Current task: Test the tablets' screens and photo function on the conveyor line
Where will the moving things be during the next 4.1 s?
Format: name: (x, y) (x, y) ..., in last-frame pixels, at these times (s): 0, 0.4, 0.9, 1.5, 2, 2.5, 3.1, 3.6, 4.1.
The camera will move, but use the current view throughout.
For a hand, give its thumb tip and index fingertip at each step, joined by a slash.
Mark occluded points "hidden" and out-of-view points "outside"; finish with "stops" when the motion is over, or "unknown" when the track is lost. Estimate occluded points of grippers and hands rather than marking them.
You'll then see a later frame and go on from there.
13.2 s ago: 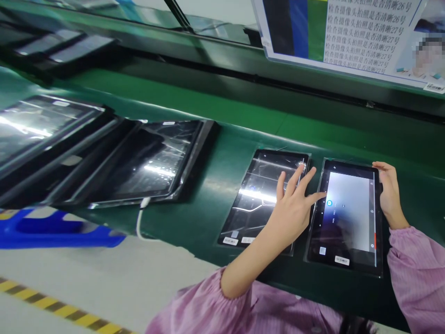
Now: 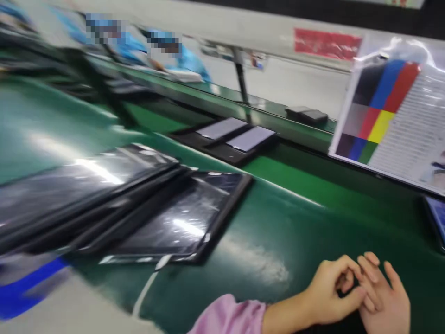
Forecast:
left hand: (367, 300)/(360, 286) (374, 304)/(374, 305) (376, 300)/(375, 303) (375, 299)/(374, 304) (372, 298)/(373, 303) (373, 299)/(369, 303) (371, 298)/(365, 303) stops
right hand: (374, 261)/(363, 266) (381, 279)/(375, 270) (380, 273)/(380, 277) (379, 271)/(379, 281) (378, 272)/(379, 281) (378, 273)/(378, 281) (376, 274)/(375, 282) stops

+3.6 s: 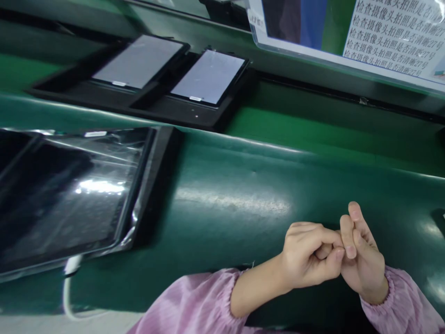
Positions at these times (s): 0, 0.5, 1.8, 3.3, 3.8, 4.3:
black two-slot tray: (153, 85) (153, 85) (153, 85) hidden (349, 201) (333, 244)
tablet with barcode sticker: (139, 62) (139, 62) (139, 62) hidden (306, 144) (292, 216)
tablet with barcode sticker: (209, 77) (209, 77) (209, 77) hidden (384, 180) (375, 216)
left hand: (347, 251)/(340, 254) (346, 250)/(342, 251) (341, 244)/(342, 249) unknown
right hand: (353, 227)/(354, 229) (353, 228)/(353, 227) (346, 220)/(353, 228) (361, 176)/(351, 174) unknown

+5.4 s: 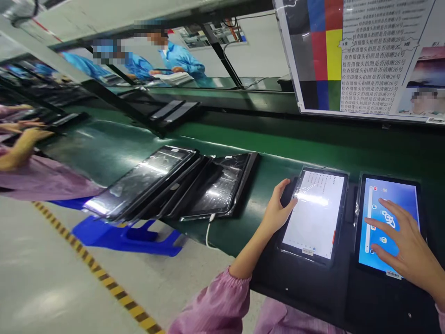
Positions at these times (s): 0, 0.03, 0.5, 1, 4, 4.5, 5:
left hand: (294, 198)/(287, 181) (294, 197)/(287, 181) (293, 212)/(284, 190) (295, 230)/(286, 198) unknown
right hand: (374, 241)/(365, 221) (373, 241)/(365, 221) (376, 240)/(371, 213) (378, 236)/(379, 210) (378, 189)/(371, 180) (386, 189)/(377, 180) (380, 188)/(371, 179)

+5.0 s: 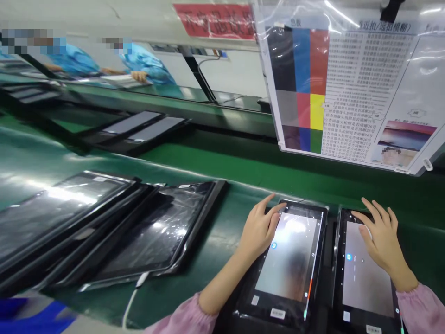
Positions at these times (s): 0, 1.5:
left hand: (275, 213)/(284, 205) (261, 255)/(270, 248)
right hand: (361, 225)/(352, 214) (376, 277)/(359, 257)

